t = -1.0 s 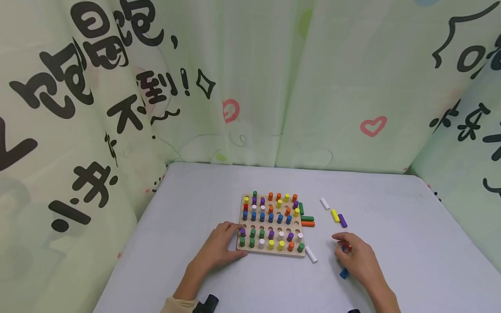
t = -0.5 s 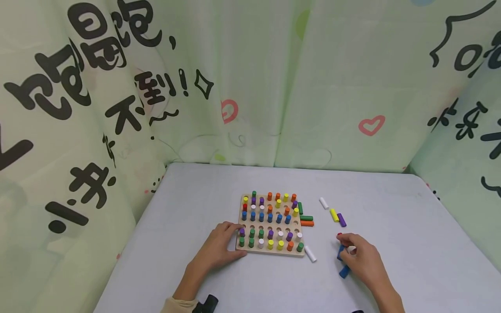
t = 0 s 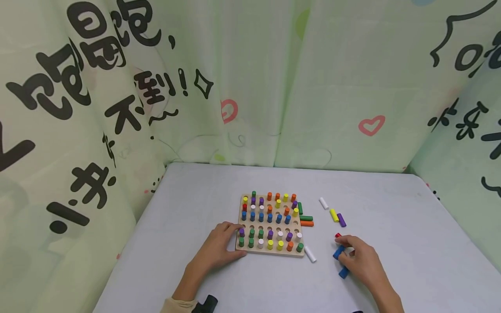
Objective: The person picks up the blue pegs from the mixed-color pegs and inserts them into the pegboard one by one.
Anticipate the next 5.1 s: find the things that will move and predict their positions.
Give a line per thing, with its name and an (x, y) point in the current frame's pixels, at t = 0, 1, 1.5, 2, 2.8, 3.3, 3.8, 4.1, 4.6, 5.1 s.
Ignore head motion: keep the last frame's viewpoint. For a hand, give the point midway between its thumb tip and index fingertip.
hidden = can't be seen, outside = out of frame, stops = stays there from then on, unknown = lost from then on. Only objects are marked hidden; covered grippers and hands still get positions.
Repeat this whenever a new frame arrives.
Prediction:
blue peg: (339, 252) (331, 248) (329, 242) (323, 237) (315, 229) (311, 224) (304, 222) (302, 223) (299, 222) (297, 220)
right hand: (343, 246) (336, 246) (333, 242) (328, 236) (319, 228) (316, 224) (310, 222) (308, 222) (305, 219) (304, 215)

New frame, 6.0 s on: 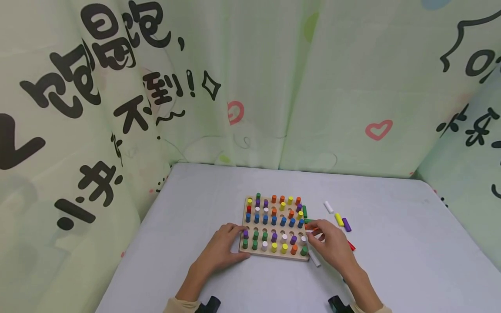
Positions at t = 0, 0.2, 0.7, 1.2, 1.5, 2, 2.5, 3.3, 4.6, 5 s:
blue peg: (347, 278) (347, 278) (347, 278) (347, 278) (347, 278) (347, 278) (350, 275) (343, 269) stops
right hand: (311, 229) (314, 232) (324, 239) (334, 244) (341, 247) (354, 253) (356, 262) (346, 264) (342, 267) (341, 266)

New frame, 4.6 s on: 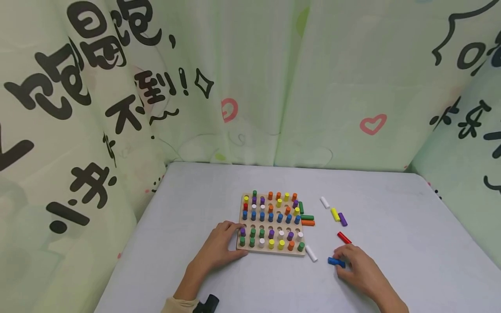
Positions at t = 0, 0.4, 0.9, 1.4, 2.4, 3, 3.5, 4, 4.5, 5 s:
blue peg: (337, 262) (336, 261) (330, 248) (320, 238) (301, 228) (288, 226) (281, 226) (272, 225) (263, 224) (255, 223)
right hand: (339, 262) (337, 260) (332, 247) (322, 238) (304, 229) (290, 227) (284, 226) (276, 225) (268, 225) (260, 223)

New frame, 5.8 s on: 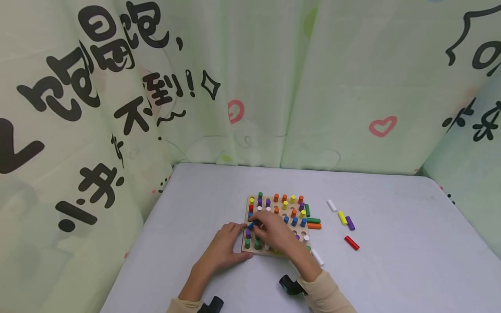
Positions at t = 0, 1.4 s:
right hand: (257, 223) (272, 228)

